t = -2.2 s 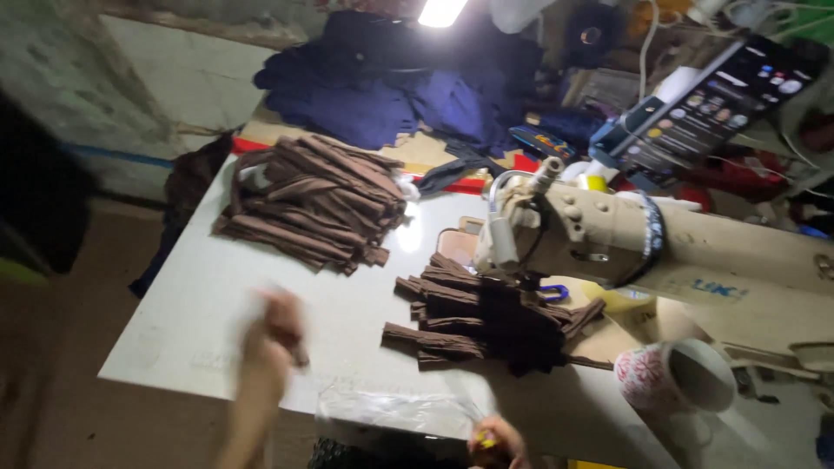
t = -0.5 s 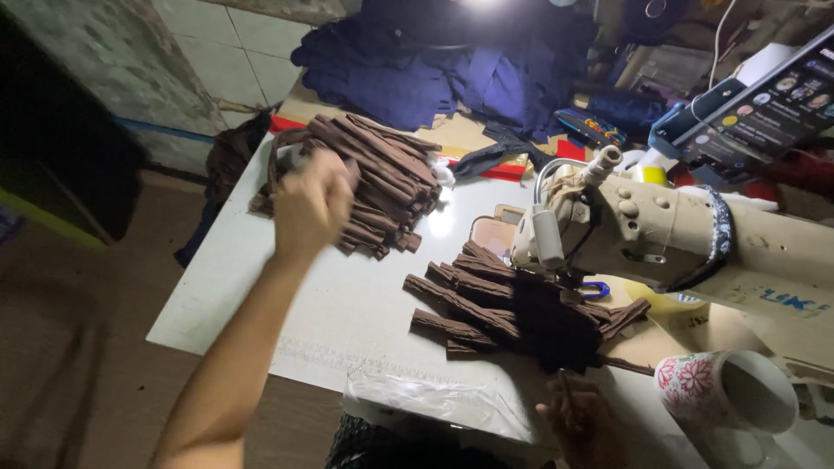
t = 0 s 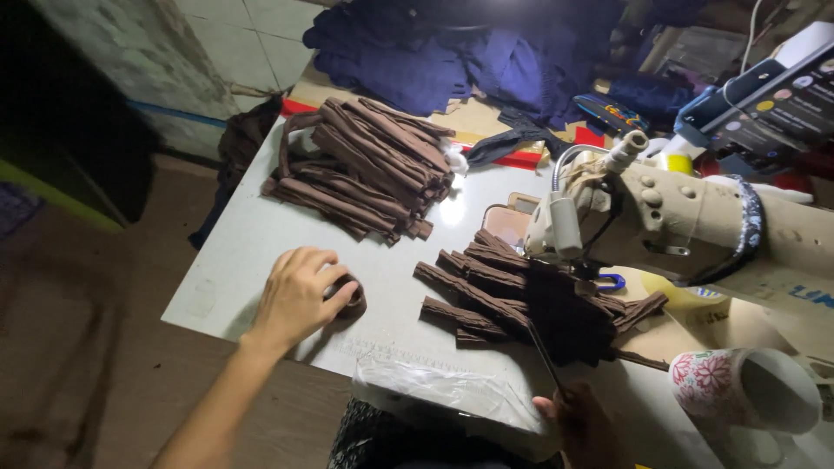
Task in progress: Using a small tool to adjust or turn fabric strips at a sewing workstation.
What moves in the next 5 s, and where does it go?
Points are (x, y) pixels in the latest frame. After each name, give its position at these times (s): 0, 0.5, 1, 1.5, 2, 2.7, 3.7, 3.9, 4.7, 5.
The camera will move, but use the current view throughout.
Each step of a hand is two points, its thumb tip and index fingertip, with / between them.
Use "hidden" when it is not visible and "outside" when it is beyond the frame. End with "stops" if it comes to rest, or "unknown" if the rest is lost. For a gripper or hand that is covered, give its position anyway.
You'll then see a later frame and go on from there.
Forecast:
yellow and black screwdriver: (553, 374) (535, 396) (523, 374) (519, 371) (522, 372) (541, 372) (554, 394) (558, 396) (501, 373) (494, 381)
brown fabric strip: (347, 294) (385, 300) (403, 335) (403, 339) (406, 341) (407, 350) (421, 357) (434, 360) (447, 290) (464, 291)
left hand: (354, 290)/(345, 278) (387, 301)/(398, 289) (409, 317)/(414, 317) (409, 319)/(414, 317) (414, 323)/(414, 324) (426, 341)/(460, 331) (451, 360)/(466, 353) (469, 367)/(477, 361) (430, 274)/(463, 289) (447, 287)/(483, 315)
right hand: (540, 405)/(559, 410) (539, 416)/(545, 391) (546, 391)/(545, 374) (544, 393)/(543, 370) (546, 393)/(548, 369) (568, 393)/(570, 366) (582, 411)/(584, 388) (583, 411)/(586, 388) (521, 416)/(515, 376) (506, 421)/(505, 388)

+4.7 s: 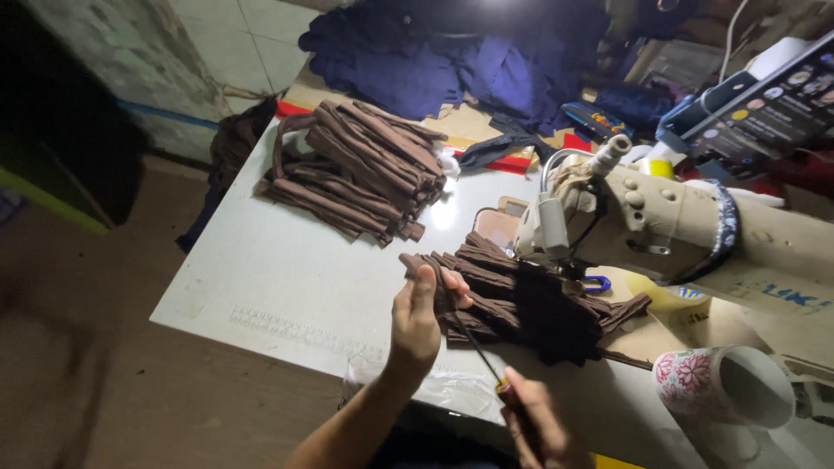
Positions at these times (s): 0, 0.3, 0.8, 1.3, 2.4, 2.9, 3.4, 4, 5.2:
yellow and black screwdriver: (491, 370) (484, 378) (486, 368) (489, 364) (498, 368) (490, 400) (633, 433) (680, 378) (491, 411)
brown fabric strip: (439, 287) (456, 288) (457, 270) (464, 295) (485, 336) (307, 253) (502, 423) (522, 356) hidden
left hand: (423, 271)/(455, 286) (439, 284)/(474, 312) (456, 284)/(494, 272) (482, 320)/(502, 324) (489, 332)/(499, 362) (326, 251)/(348, 263) (439, 409)/(429, 416) (464, 362)/(467, 370) (375, 201)/(383, 192)
right hand: (510, 412)/(504, 373) (496, 417)/(495, 385) (503, 408)/(494, 375) (504, 401)/(494, 369) (508, 407)/(506, 368) (488, 448)/(503, 410) (570, 431)/(601, 436) (583, 397)/(606, 393) (521, 415)/(517, 402)

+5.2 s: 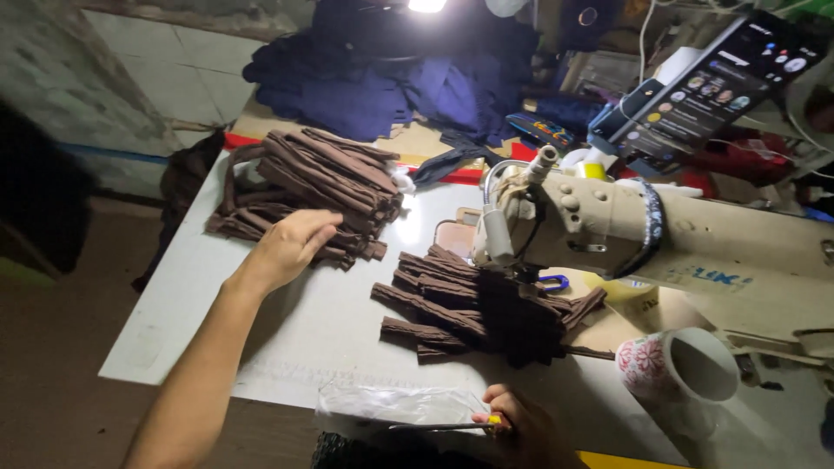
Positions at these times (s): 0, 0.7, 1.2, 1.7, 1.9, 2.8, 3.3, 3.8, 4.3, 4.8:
yellow and black screwdriver: (469, 425) (480, 344) (498, 327) (472, 338) (464, 357) (486, 369) (496, 371) (517, 364) (515, 379) (524, 377)
brown fabric strip: (293, 244) (386, 366) (407, 363) (354, 376) (347, 361) (363, 362) (363, 371) (381, 370) (397, 385) (400, 371)
left hand: (333, 230)/(341, 219) (403, 331)/(393, 293) (397, 396)/(414, 359) (369, 360)/(373, 356) (343, 331)/(363, 321) (362, 333)/(375, 327) (372, 356)/(380, 353) (411, 352)/(427, 342) (441, 380)/(445, 375) (438, 369)/(446, 364)
right hand: (497, 425)/(493, 412) (425, 386)/(461, 390) (421, 358)/(447, 363) (445, 373)/(450, 382) (490, 386)/(476, 361) (511, 383)/(508, 352) (530, 382)/(525, 349) (550, 377)/(547, 349) (546, 386)/(538, 358) (553, 395)/(547, 367)

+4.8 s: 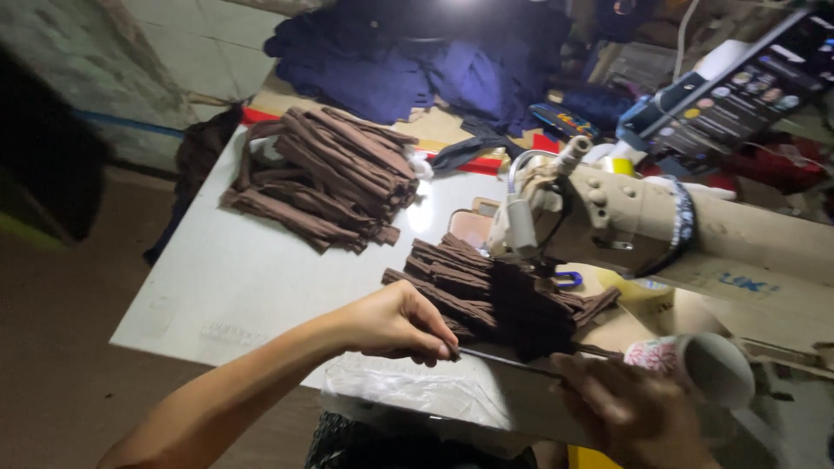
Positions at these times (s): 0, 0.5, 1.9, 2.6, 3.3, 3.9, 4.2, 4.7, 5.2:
yellow and black screwdriver: (534, 369) (526, 352) (466, 360) (471, 364) (524, 421) (540, 416) (636, 371) (605, 385) (491, 361)
brown fabric strip: (410, 353) (462, 267) (441, 300) (456, 325) (444, 391) (473, 428) (491, 354) hidden hidden
brown fabric strip: hidden hidden hidden hidden hidden hidden hidden (304, 224) (349, 336)
left hand: (449, 354)/(457, 350) (426, 296)/(431, 326) (449, 305)/(479, 314) (456, 331)/(485, 357) (413, 394)/(412, 390) (446, 439)/(456, 344) (451, 353)/(438, 353) (330, 235)/(331, 229) (373, 297)/(390, 298)
right hand: (563, 388)/(559, 361) (546, 389)/(546, 363) (479, 384)/(461, 366) (486, 392)/(462, 377) (487, 445)/(528, 435) (501, 430)/(506, 425) (551, 360)/(563, 381) (544, 375)/(567, 389) (487, 401)/(501, 385)

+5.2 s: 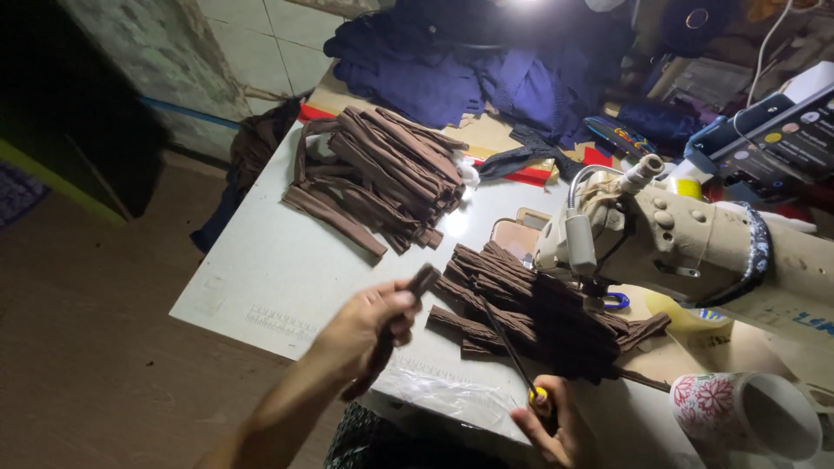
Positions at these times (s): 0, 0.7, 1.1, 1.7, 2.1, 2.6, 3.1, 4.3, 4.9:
yellow and black screwdriver: (523, 373) (527, 383) (525, 383) (529, 386) (548, 392) (551, 402) (558, 412) (476, 369) (483, 363)
brown fabric strip: (388, 334) (413, 349) (412, 352) (413, 355) (416, 376) (418, 388) (458, 386) (435, 275) (468, 278)
left hand: (414, 297)/(431, 299) (422, 327)/(434, 325) (422, 329)/(430, 330) (427, 336)/(432, 335) (460, 368)/(469, 361) (448, 401)/(474, 386) (506, 402)/(504, 399) (422, 259)/(442, 237) (470, 305)/(490, 331)
right hand: (516, 413)/(531, 398) (545, 413)/(549, 384) (543, 410)/(547, 383) (548, 409)/(551, 384) (573, 411)/(577, 382) (577, 423)/(577, 394) (580, 431)/(579, 400) (487, 420)/(490, 373) (494, 408)/(485, 375)

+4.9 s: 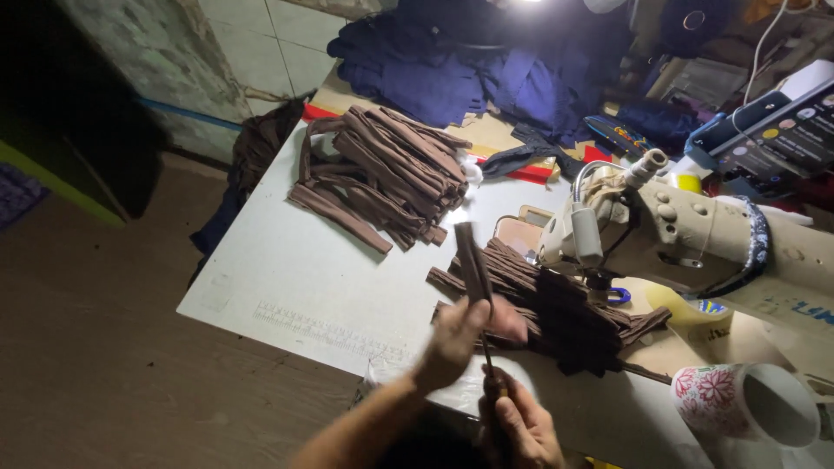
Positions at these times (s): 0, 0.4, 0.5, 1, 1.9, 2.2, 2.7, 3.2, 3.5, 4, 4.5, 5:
yellow and black screwdriver: (489, 361) (509, 361) (491, 375) (508, 366) (706, 413) (615, 468) (637, 370) (539, 390) (523, 342) (543, 346) (587, 371) (593, 380)
brown fabric strip: (474, 276) (499, 322) (467, 314) (501, 339) (495, 419) (536, 468) hidden hidden hidden hidden hidden hidden
brown fabric strip: (340, 218) (340, 218) (340, 218) (340, 218) (340, 218) (340, 218) (340, 219) (397, 333) (462, 355) (438, 341) (446, 349) (453, 355)
left hand: (479, 302)/(498, 327) (517, 342)/(533, 362) (475, 292)/(501, 303) (501, 327)/(530, 350) (435, 393)/(414, 410) (516, 463)/(539, 437) (368, 243)/(391, 234) (403, 280)/(417, 276) (453, 362)/(462, 326) (436, 332)/(448, 322) (448, 332)/(456, 326) (459, 334)/(464, 333)
right hand: (501, 404)/(491, 372) (514, 395)/(508, 360) (511, 409)/(502, 376) (517, 406)/(506, 373) (664, 443)/(651, 440) outside/(539, 463) (582, 376)/(636, 359) (504, 409)/(526, 420) (482, 381)/(508, 386) (556, 387)/(550, 358) (623, 388)/(626, 353) (625, 394)/(632, 361)

